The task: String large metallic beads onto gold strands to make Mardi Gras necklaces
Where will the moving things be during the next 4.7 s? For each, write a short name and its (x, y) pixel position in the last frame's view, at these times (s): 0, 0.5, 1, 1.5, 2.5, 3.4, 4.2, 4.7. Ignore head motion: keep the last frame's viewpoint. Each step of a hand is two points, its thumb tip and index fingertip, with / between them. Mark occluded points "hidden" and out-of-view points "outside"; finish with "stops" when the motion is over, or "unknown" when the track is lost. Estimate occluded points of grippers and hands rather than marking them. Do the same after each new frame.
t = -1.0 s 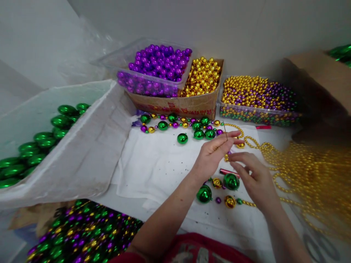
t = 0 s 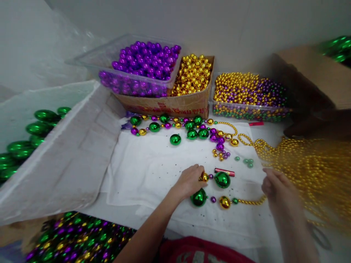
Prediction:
large green bead: (222, 180) (222, 179) (222, 179) (222, 179) (222, 179) (208, 174) (206, 176) (206, 176)
small gold bead: (214, 152) (212, 151) (208, 149) (207, 149) (235, 177) (217, 170) (219, 177) (219, 177)
medium purple bead: (220, 146) (220, 146) (220, 146) (220, 146) (220, 146) (220, 146) (219, 145) (207, 148)
long beading needle: (256, 154) (241, 161) (226, 169) (224, 168) (229, 154) (259, 152) (249, 158) (233, 168)
partly strung bead necklace: (199, 197) (197, 196) (197, 196) (197, 196) (197, 196) (204, 207) (204, 212) (204, 212)
left hand: (205, 185)/(203, 179) (217, 157)/(222, 155) (208, 150)/(210, 148) (206, 150)/(209, 148) (222, 148)/(226, 147) (215, 185)/(210, 176) (220, 145)/(222, 141) (205, 147)/(208, 143)
right hand: (267, 172)/(266, 171) (253, 177)/(250, 173) (242, 186)/(237, 184) (241, 188)/(236, 186) (240, 164)/(235, 165) (279, 170)/(272, 166) (260, 176)/(253, 172) (252, 189)/(243, 182)

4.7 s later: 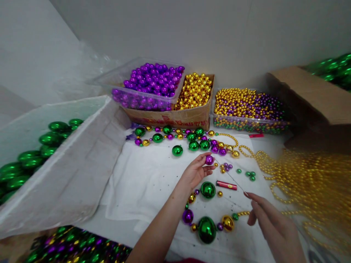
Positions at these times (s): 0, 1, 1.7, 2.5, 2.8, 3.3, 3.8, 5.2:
medium purple bead: (210, 160) (207, 160) (206, 162) (205, 163) (206, 163) (218, 163) (234, 196) (233, 199)
small green bead: (239, 171) (239, 171) (239, 171) (239, 171) (239, 171) (239, 171) (239, 171) (214, 157)
long beading needle: (235, 181) (226, 177) (218, 170) (213, 167) (212, 166) (207, 146) (247, 160) (231, 181)
left hand: (207, 159)/(210, 154) (205, 160)/(207, 157) (202, 161)/(205, 161) (201, 161)/(205, 161) (202, 160)/(206, 162) (215, 154)/(221, 156) (230, 158)/(236, 159) (213, 158)/(215, 156)
right hand: (255, 204)/(246, 196) (244, 201)/(237, 189) (230, 185)/(222, 175) (224, 178)/(215, 171) (221, 176)/(212, 168) (232, 177)/(230, 166) (256, 175)/(252, 174) (243, 199)/(237, 196)

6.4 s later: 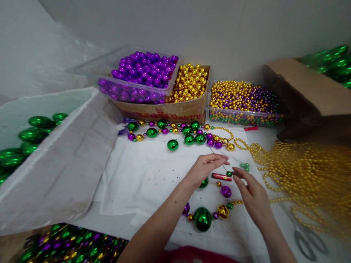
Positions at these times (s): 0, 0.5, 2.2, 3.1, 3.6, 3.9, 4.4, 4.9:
medium purple bead: (226, 191) (223, 190) hidden (213, 190) stops
small green bead: (229, 174) (230, 189) hidden (220, 197) stops
medium gold bead: (230, 147) (230, 147) (230, 147) (205, 148) (202, 150) (203, 151) (206, 154) (208, 152)
long beading needle: (219, 160) (239, 156) hidden (232, 169) (221, 174) (220, 173) (219, 175) (222, 174)
left hand: (226, 161)/(231, 164) (224, 170)/(227, 160) unknown
right hand: (234, 176)/(231, 169) (247, 172)/(243, 171) (254, 173)/(252, 171) (244, 189)/(238, 182) (240, 198)/(233, 191) (239, 198)/(232, 191) (233, 195)/(229, 189) (235, 190)/(229, 183)

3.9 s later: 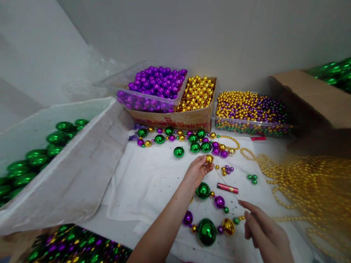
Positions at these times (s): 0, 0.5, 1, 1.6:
long beading needle: (226, 183) (225, 185) (229, 184) (230, 178)
left hand: (207, 157)/(208, 158) (210, 163)/(210, 156) stops
right hand: (247, 211)/(239, 203) (241, 207)/(236, 201) (242, 203)/(236, 195) (244, 190)/(244, 187)

